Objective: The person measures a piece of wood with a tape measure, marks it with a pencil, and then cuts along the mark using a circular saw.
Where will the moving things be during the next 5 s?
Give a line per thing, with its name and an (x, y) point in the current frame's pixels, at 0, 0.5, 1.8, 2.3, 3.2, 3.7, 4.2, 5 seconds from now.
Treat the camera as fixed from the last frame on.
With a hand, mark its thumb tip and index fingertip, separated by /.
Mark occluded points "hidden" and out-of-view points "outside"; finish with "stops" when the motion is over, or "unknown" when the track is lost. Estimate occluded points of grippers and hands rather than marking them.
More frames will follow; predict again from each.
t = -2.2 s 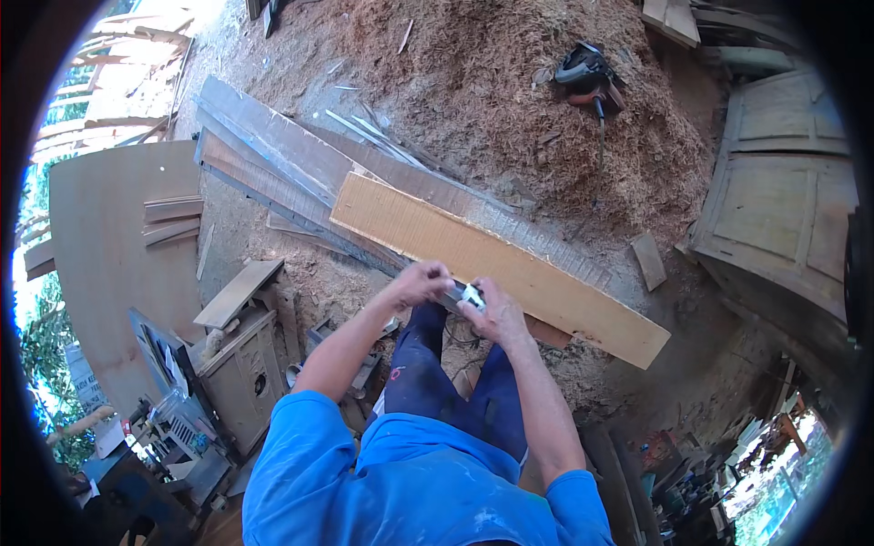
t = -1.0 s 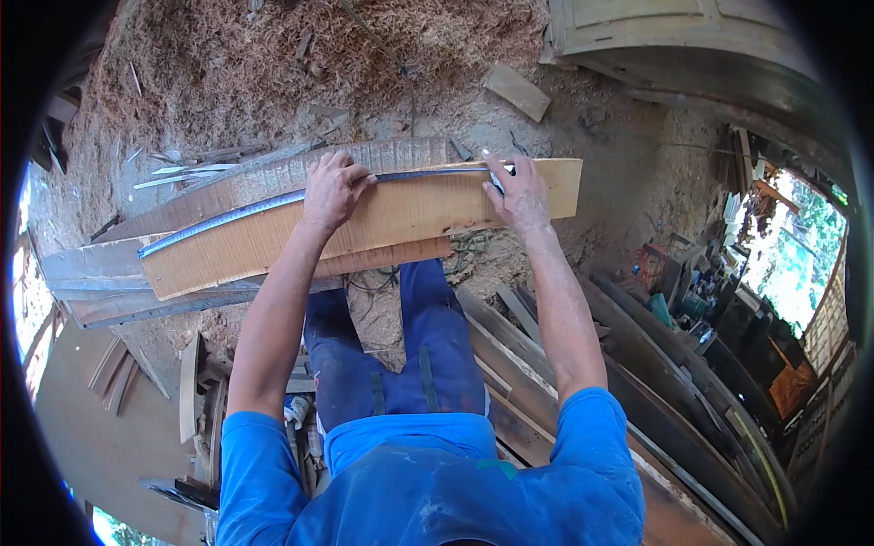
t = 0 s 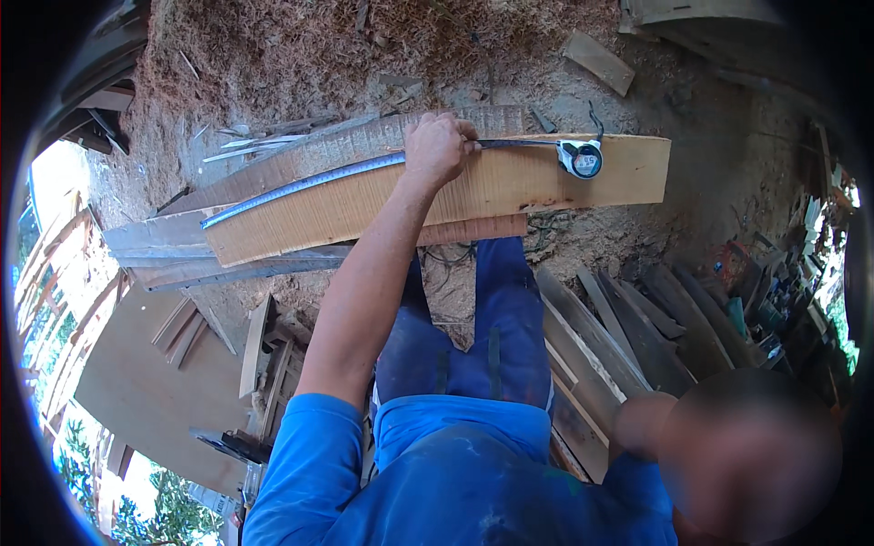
tape measure: (580, 158) (580, 158) (580, 158) (570, 145) (492, 321) hidden hidden hidden
orange pencil: hidden (508, 177) (499, 181) (571, 126) (506, 305) hidden hidden hidden
left hand: (476, 144)/(470, 138) (476, 146)/(471, 139) (476, 148)/(471, 142) (478, 141)/(477, 132) (477, 342)/(473, 330) (255, 433)/(256, 420) (253, 429)/(254, 423) (262, 442)/(262, 436)

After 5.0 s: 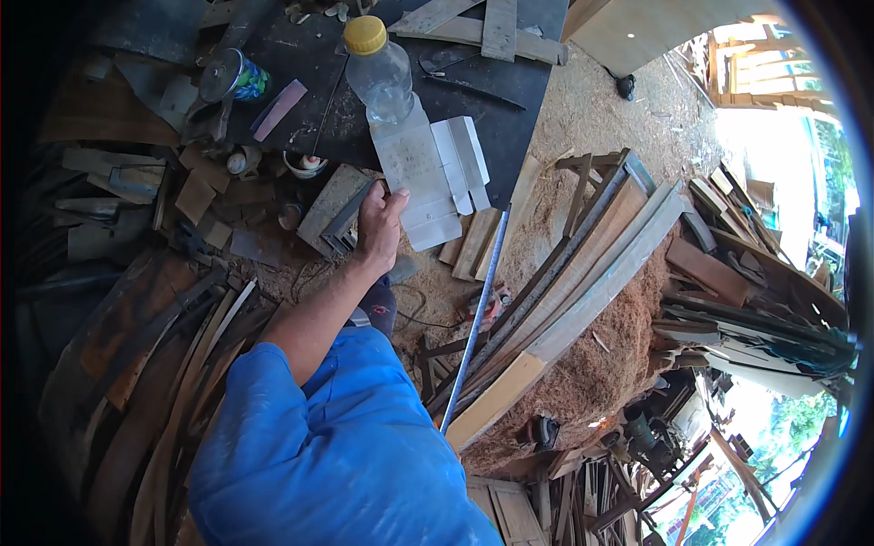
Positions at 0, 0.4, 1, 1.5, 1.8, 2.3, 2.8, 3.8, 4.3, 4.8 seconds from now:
tape measure: hidden hidden hidden (431, 433) (384, 417) (383, 411) (446, 291) (452, 290) (425, 287) hidden
orange pencil: hidden hidden hidden hidden (392, 414) (383, 394) (453, 289) (464, 293) (435, 291) hidden
left hand: (405, 190)/(407, 182) (394, 185)/(397, 179) (394, 182)/(396, 180) (411, 249)/(417, 261) (463, 325)/(463, 328) (456, 278)/(455, 277) (368, 314)/(374, 293) (379, 304)/(380, 287) (378, 307)/(378, 293) (469, 340)/(468, 328)

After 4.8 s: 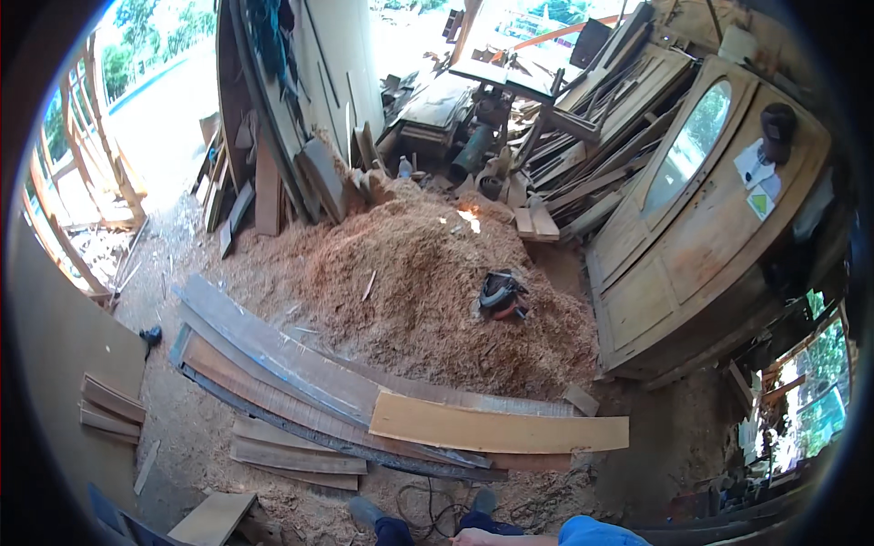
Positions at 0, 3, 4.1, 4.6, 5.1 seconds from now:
light yellow wooden plank: (494, 430) (520, 431) (473, 432) (476, 434) (513, 432)
red and grey circular saw: (501, 296) (501, 296) (493, 295) (521, 295) (645, 382)
left hand: (366, 504)/(359, 503) (500, 432)/(486, 411) (516, 418)/(498, 423) (516, 419)/(497, 423) (514, 424)/(491, 418)
right hand: outside (595, 467)/(592, 454) (485, 321)/(485, 319) (531, 317)/(525, 316) (654, 407)/(644, 396)

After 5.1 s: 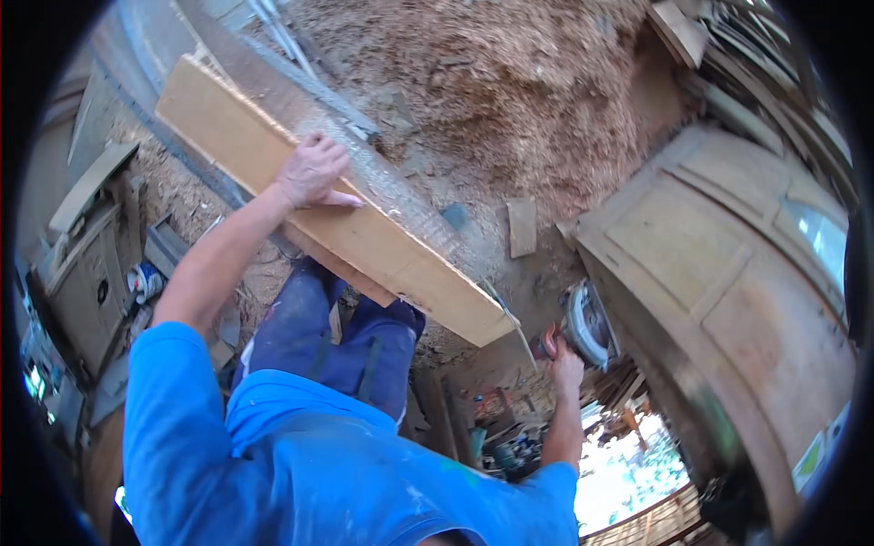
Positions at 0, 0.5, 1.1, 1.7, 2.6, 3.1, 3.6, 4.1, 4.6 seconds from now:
light yellow wooden plank: (335, 218) (292, 217) (383, 227) (417, 245) (417, 245) (411, 244) (414, 243) (414, 242) (408, 235)
red and grey circular saw: (576, 330) (505, 403) (455, 406) (414, 387) (426, 340) (426, 323) (434, 312) (437, 299) (458, 286)
left hand: (358, 204)/(338, 168) (285, 158)/(255, 111) (381, 186)/(344, 147) (405, 200)/(395, 176) (409, 200)/(398, 186) (410, 207)/(398, 192) (410, 210)/(400, 196) (411, 213)/(402, 199) (412, 218)/(403, 203)
right hand: (550, 359)/(559, 336) (474, 422)/(483, 406) (422, 410)/(439, 402) (377, 409)/(390, 397) (377, 359)/(395, 351) (382, 355)/(399, 344) (394, 348)/(413, 336) (402, 338)/(421, 327) (423, 322)/(443, 311)

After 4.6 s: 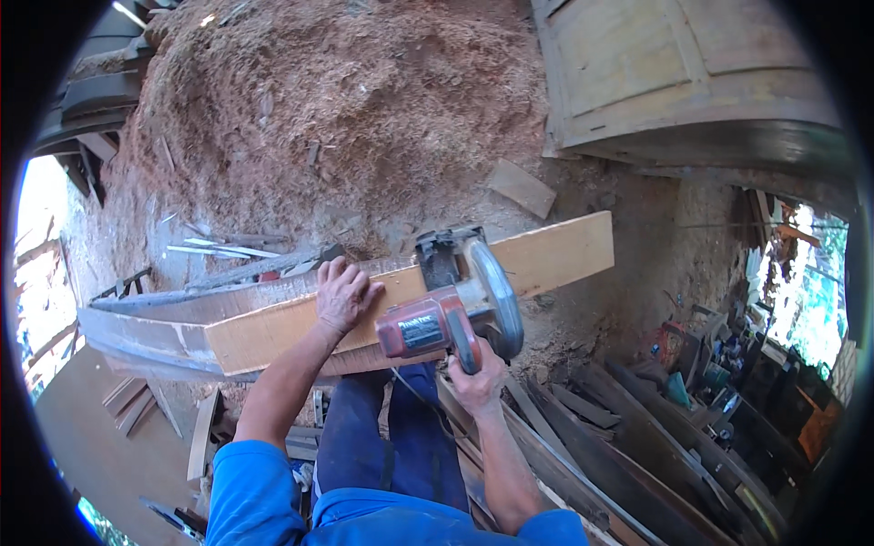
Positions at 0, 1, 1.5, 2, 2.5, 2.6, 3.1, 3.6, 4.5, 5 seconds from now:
light yellow wooden plank: (389, 300) (371, 305) (343, 307) (377, 314) (343, 320) (334, 322) (342, 329) (335, 317) (344, 295) (352, 293)
red and grey circular saw: (453, 303) (578, 370) (576, 350) (562, 339) (558, 341) stops
long grey paint-stained board: (153, 341) (153, 341) (153, 341) (153, 341) (153, 341) (153, 341) (182, 343) (178, 333) (175, 323) (177, 318)
left hand: (378, 287)/(361, 284) (360, 277)/(343, 273) (318, 287)/(302, 282) (360, 286)/(339, 278) (369, 283)/(351, 272) (361, 279)/(340, 269) (218, 355)/(224, 376) (215, 339)/(212, 367) (223, 329)/(209, 352) (220, 332)/(212, 351)
right hand: (452, 359)/(461, 335) (570, 359)/(573, 341) (545, 343)/(545, 337) (538, 338)/(541, 329) (438, 284)/(433, 238) (411, 277)/(403, 235) (441, 298)/(441, 266) (428, 291)/(429, 261) (433, 278)/(442, 253) (490, 311)/(492, 288)

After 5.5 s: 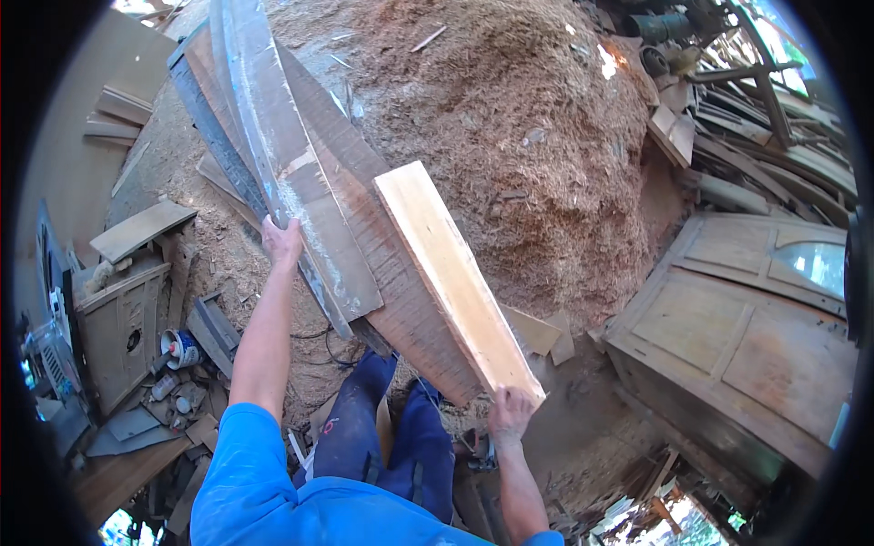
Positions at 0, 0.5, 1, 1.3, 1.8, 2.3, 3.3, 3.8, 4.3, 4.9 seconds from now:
light yellow wooden plank: (457, 284) (447, 280) (441, 266) (430, 236) (439, 216) (438, 213) (429, 207) (434, 214) stops
long grey paint-stained board: (298, 171) (295, 168) (353, 201) (370, 204) (391, 215) (395, 203) (371, 207) (379, 207) (395, 214) (389, 208)
left hand: (297, 217)/(273, 216) (283, 213)/(266, 215) (344, 251)/(329, 247) (366, 257)/(342, 259) (407, 264)/(374, 265) (411, 257)/(377, 261) (340, 171)/(303, 181) (343, 171)/(307, 183) (356, 171)/(314, 185) (358, 173)/(314, 188)
right hand: (498, 402)/(502, 387) (523, 380)/(534, 370) (511, 337)/(528, 332) (493, 312)/(508, 310) (506, 311)/(516, 308) (505, 309)/(508, 304) (505, 315)/(510, 304) (509, 316)/(511, 307) (516, 321)/(519, 313) (512, 330)/(520, 311)

